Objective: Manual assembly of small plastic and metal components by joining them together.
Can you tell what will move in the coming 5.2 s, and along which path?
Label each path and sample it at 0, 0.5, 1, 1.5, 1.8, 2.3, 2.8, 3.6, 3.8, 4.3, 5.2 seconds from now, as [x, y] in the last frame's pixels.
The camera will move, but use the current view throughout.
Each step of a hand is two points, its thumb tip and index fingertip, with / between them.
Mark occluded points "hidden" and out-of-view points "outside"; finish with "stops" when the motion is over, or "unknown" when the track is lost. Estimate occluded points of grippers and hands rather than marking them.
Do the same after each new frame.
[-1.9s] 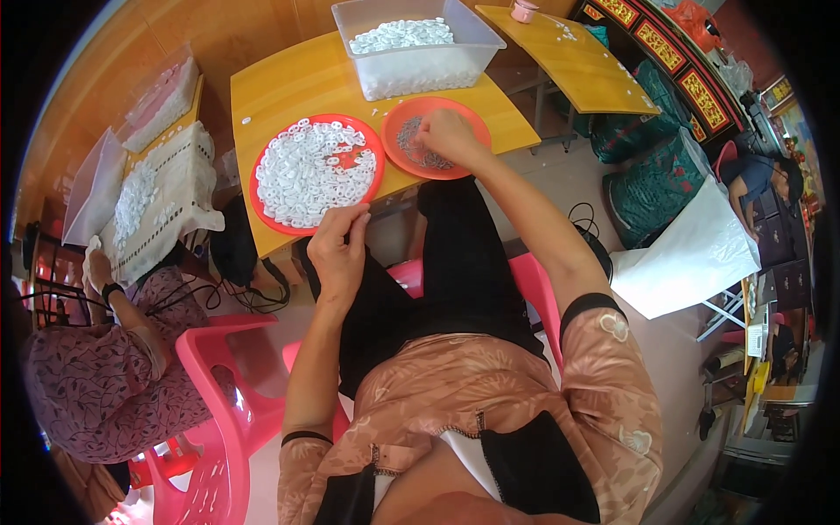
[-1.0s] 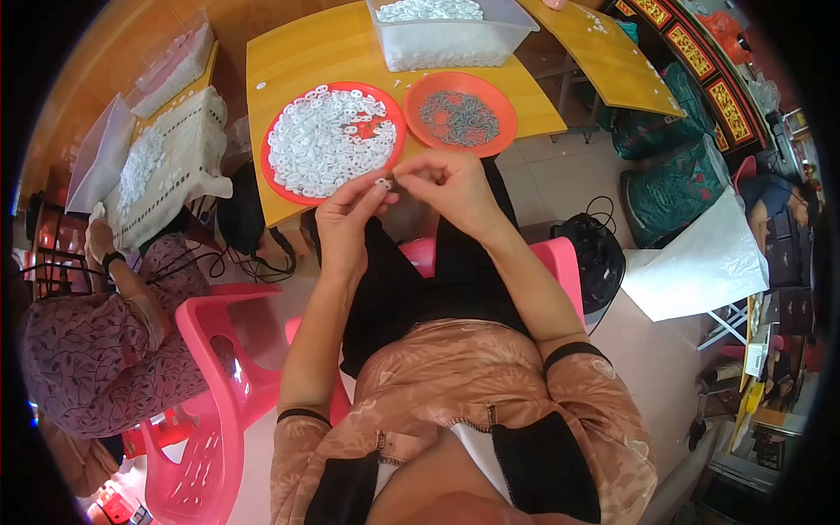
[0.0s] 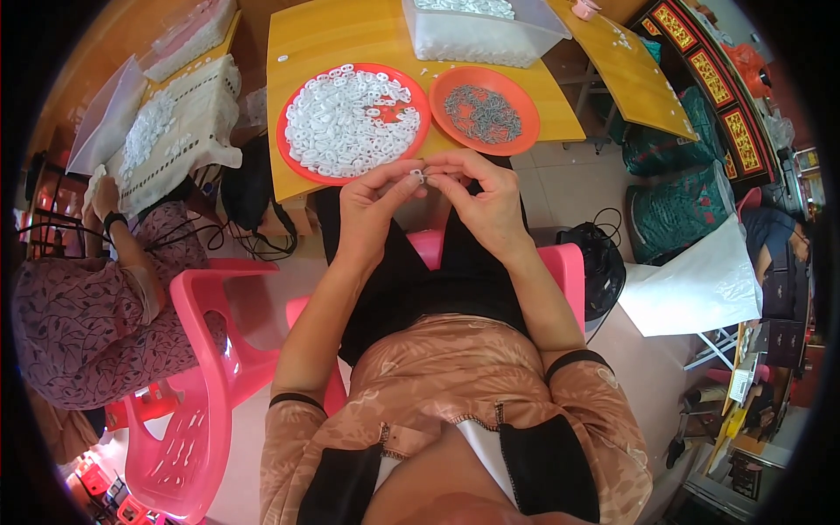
small white plastic piece: [416, 175] [421, 180] [424, 179] [419, 178] [418, 172] [418, 175] [400, 166] [371, 152] [386, 155] [377, 152] [391, 157]
small white plastic piece: hidden hidden hidden hidden hidden hidden [381, 108] [384, 149] [397, 155] [391, 149] [398, 154]
right hand: [440, 178]/[437, 161] [443, 182]/[458, 180] [444, 182]/[460, 175] [440, 177]/[457, 174] [441, 176]/[440, 168] [435, 174]/[434, 174] [394, 113]/[394, 109] [397, 155]/[391, 144] [408, 158]/[401, 144] [403, 153]/[398, 137] [408, 156]/[404, 142]

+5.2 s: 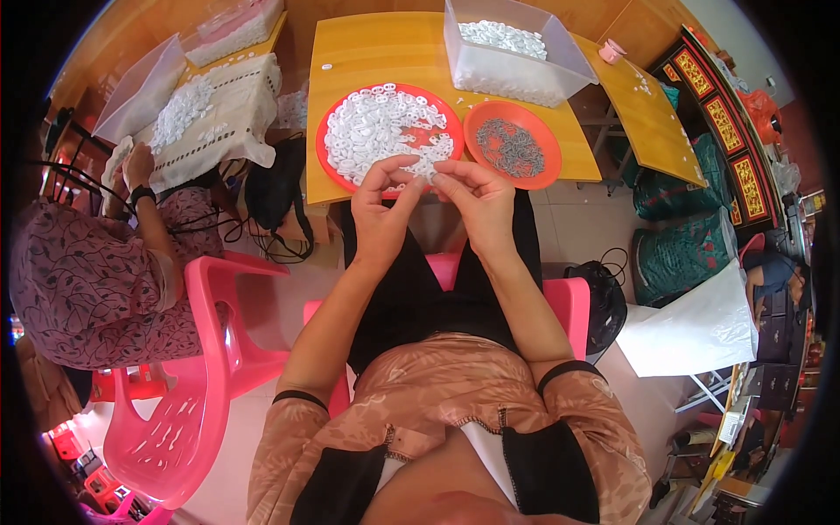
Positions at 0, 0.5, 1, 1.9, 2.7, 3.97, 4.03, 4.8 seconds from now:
small white plastic piece: [427, 177] [435, 183] [436, 183] [434, 194] [430, 187] [430, 187] [429, 188] [428, 180]
small white plastic piece: [433, 175] [441, 179] [441, 179] [438, 193] [432, 184] [431, 186] [431, 187] [429, 179]
left hand: [420, 182]/[415, 161] [430, 188]/[423, 163] [435, 190]/[426, 161] [438, 203]/[451, 184] [430, 189]/[441, 172] [419, 184]/[436, 171] [419, 186]/[435, 173] [421, 180]/[438, 163]
right hand: [443, 178]/[440, 165] [451, 181]/[449, 167] [450, 182]/[449, 168] [453, 194]/[470, 185] [450, 182]/[438, 198] [430, 199]/[440, 184] stops

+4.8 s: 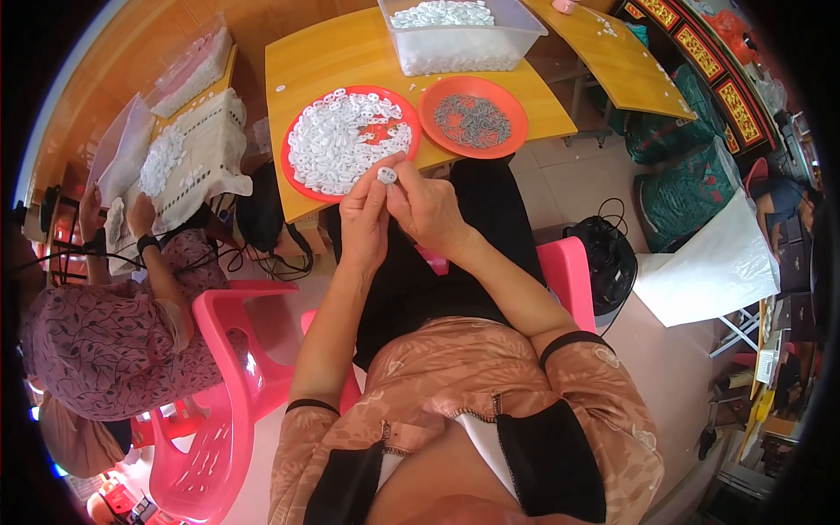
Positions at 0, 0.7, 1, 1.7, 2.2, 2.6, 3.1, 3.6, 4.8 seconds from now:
small white plastic piece: [387, 176] [379, 176] [389, 98] hidden hidden hidden hidden hidden hidden
small white plastic piece: [388, 175] [381, 176] [391, 98] hidden hidden hidden hidden hidden hidden
small white plastic piece: hidden hidden hidden hidden hidden [365, 138] [379, 169] stops
left hand: [379, 177]/[395, 157] [388, 182]/[391, 165] [368, 168]/[374, 151] [393, 174]/[405, 172] [395, 175]/[405, 173] [381, 173]/[380, 160] [386, 176]/[384, 160] stops
right hand: [390, 188]/[402, 179] [398, 170]/[392, 193] [409, 86]/[397, 102] [402, 117]/[405, 117] [390, 118]/[396, 116] [382, 136]/[385, 137] [392, 169]/[388, 169] [440, 132]/[444, 132] [463, 116]/[467, 113]

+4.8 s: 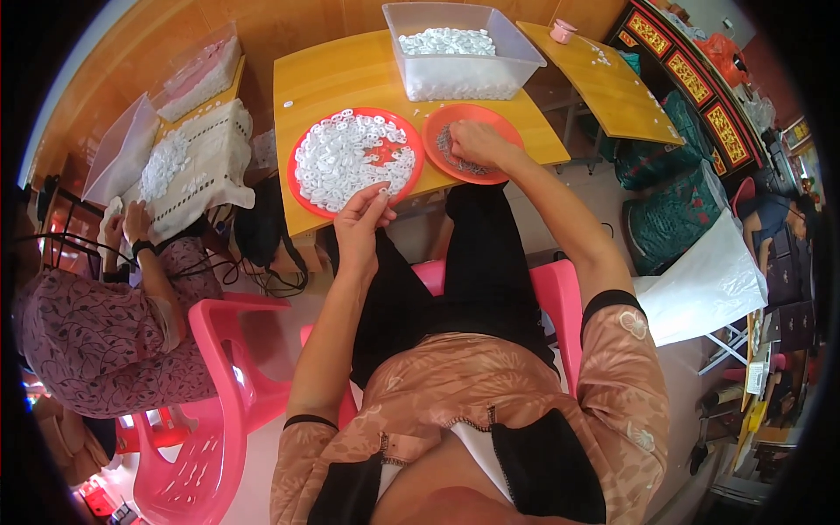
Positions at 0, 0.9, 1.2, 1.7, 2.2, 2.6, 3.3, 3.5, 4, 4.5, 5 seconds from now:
small white plastic piece: [385, 192] [395, 197] [397, 197] [399, 199] [403, 201] [403, 201] [404, 200] [405, 201] stops
left hand: [386, 196]/[390, 184] [391, 199]/[396, 187] [396, 199]/[397, 186] [399, 202]/[403, 194] [403, 204]/[406, 194] unknown
right hand: [459, 142]/[463, 138] [416, 200]/[407, 192] [422, 198]/[415, 186] [419, 204]/[415, 182] [420, 204]/[416, 185] [420, 205]/[418, 184] [422, 206]/[420, 186] [420, 206]/[418, 189] [422, 204]/[422, 194] [422, 207]/[423, 195] [422, 208]/[422, 207]

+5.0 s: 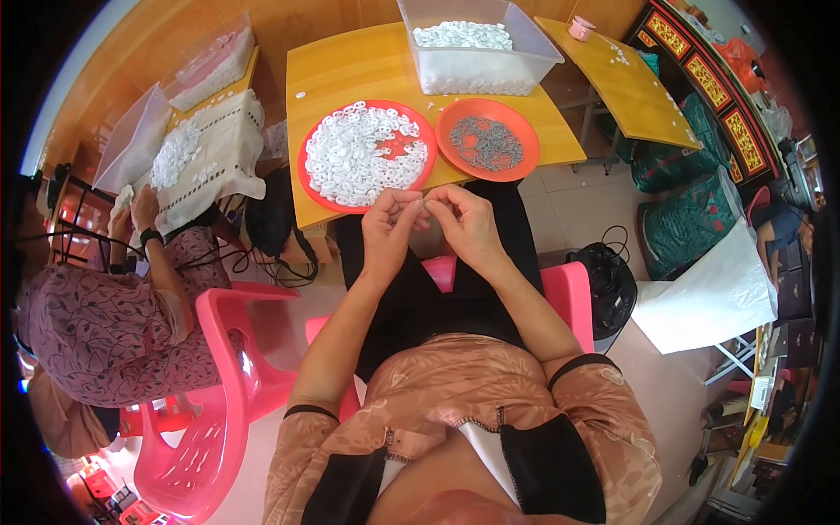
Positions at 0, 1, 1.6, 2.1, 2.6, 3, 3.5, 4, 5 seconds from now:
small white plastic piece: [423, 201] hidden hidden [410, 196] [440, 190] [435, 195] [434, 194] [444, 195] [457, 200]
small white plastic piece: hidden hidden hidden [394, 167] [461, 179] [464, 193] [464, 193] [462, 197] [468, 209]
left hand: [421, 203]/[422, 198] [407, 190]/[410, 186] [404, 190]/[407, 185] [403, 193]/[405, 186] [429, 191]/[434, 183] [429, 196]/[430, 186] [434, 199]/[434, 188] [443, 202]/[441, 190] [460, 210]/[462, 189]
right hand: [436, 204]/[436, 202] [408, 130]/[413, 127] [406, 131]/[410, 131] [411, 170]/[399, 166] [478, 176]/[464, 160] [479, 187]/[466, 175] [478, 192]/[465, 179] stops

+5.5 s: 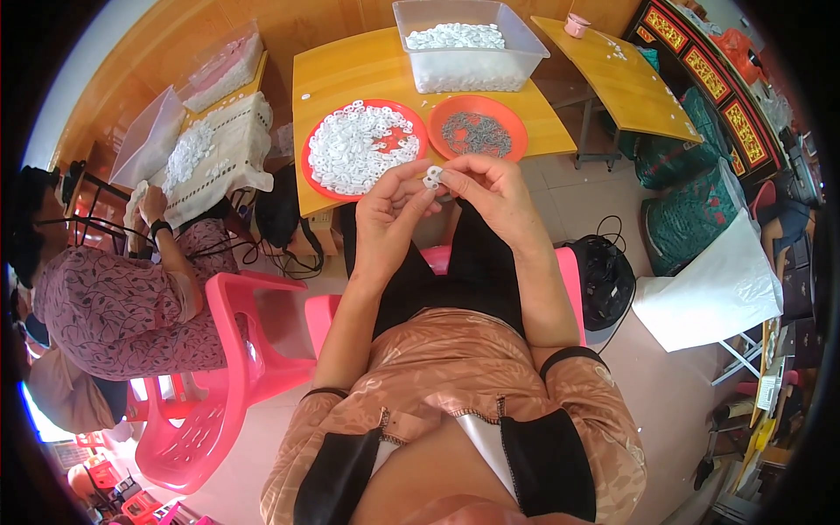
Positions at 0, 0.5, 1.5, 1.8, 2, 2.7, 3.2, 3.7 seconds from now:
left hand: [433, 190]/[432, 164] [429, 188]/[426, 164] [431, 196]/[433, 172] [429, 194]/[434, 171] [427, 196]/[434, 175] [412, 182]/[420, 164] [416, 184]/[422, 166] [417, 183]/[418, 178]
right hand: [451, 176]/[442, 177] [447, 178]/[444, 178] [445, 182]/[436, 191] [448, 179]/[439, 187] [447, 183]/[440, 189] [431, 193]/[433, 181] [434, 180]/[431, 178] [434, 178]/[429, 175]

